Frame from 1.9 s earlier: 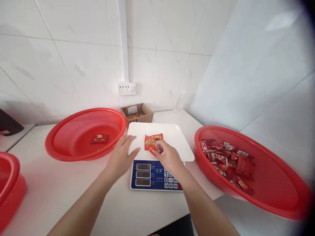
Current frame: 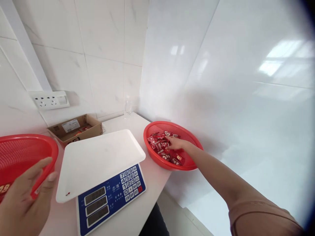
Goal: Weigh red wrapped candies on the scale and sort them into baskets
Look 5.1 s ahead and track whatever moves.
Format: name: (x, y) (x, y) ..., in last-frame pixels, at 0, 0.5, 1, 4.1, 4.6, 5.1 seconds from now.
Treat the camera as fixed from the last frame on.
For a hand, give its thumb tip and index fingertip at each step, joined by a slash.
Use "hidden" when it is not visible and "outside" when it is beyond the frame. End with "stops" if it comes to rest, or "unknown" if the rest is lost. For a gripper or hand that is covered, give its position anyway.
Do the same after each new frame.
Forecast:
red cartoon-print candy packet: hidden (161, 134) (119, 143) (96, 157) stops
small orange-red candy: hidden hidden hidden hidden (174, 142) (164, 135)
right hand: (166, 149)/(164, 135) (162, 134)/(163, 131) (124, 136)/(121, 135) (176, 165)/(163, 155) (171, 149)/(172, 145) (160, 139)/(163, 135)

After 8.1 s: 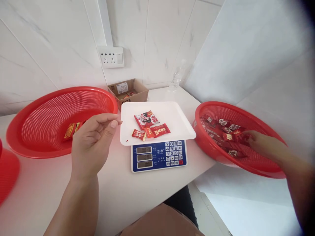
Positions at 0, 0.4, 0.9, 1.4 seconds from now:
red candy with cream lettering: hidden (201, 125) (153, 126) (153, 126)
left hand: (116, 122)/(118, 116) (121, 124)/(121, 118) (118, 124)/(119, 118) (124, 123)/(125, 118)

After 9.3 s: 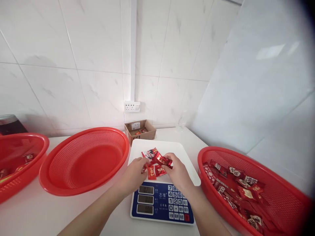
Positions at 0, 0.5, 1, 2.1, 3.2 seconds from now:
red cartoon-print candy packet: (150, 155) (150, 155) (150, 155) (149, 158) (157, 176)
small red and cream candy: (145, 168) (146, 170) hidden hidden (99, 173)
red candy with gold lettering: (160, 170) (155, 168) (114, 151) hidden (111, 160)
red candy with cream lettering: (162, 160) (161, 155) hidden hidden (104, 159)
left hand: (147, 172)/(151, 167) (145, 153)/(154, 157) (123, 150)/(121, 148) (121, 161)/(122, 151) (156, 173)/(158, 165)
right hand: (165, 165)/(163, 159) (161, 162)/(163, 155) (154, 166)/(152, 161) (150, 164)/(148, 151) (168, 169)/(166, 171)

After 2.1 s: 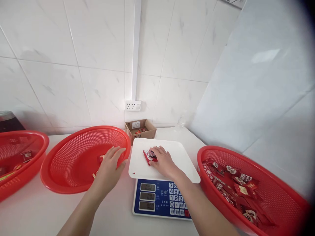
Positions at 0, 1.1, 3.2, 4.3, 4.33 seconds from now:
red cartoon-print candy packet: (150, 155) (160, 172) hidden (91, 168) (91, 168)
small dark red candy with white logo: hidden hidden (242, 194) (160, 166) (158, 167)
left hand: (124, 158)/(124, 149) (160, 169)/(161, 163) unknown
right hand: (151, 162)/(149, 149) (172, 165)/(170, 168) (247, 206)/(237, 196) (158, 158)/(154, 148) (158, 159)/(154, 148)

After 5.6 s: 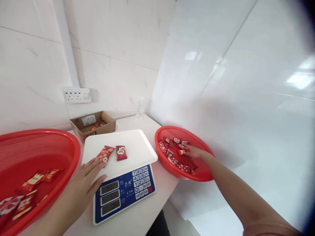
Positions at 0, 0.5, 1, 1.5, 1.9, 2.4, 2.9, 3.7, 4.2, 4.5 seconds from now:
handful of red wrapped candies: hidden hidden hidden hidden (186, 141) (125, 155) (127, 153) (131, 150) (135, 149) (153, 155)
left hand: (105, 176)/(107, 163) (99, 174)/(104, 161) (100, 175)/(104, 162) (102, 174)/(105, 163) (106, 177)/(109, 164) (106, 179)/(112, 167) (103, 178)/(109, 165) (98, 175)/(104, 163) (97, 176)/(102, 163) (96, 175)/(99, 163)
right hand: (180, 155)/(179, 146) (186, 170)/(179, 154) (177, 160)/(178, 148) unknown

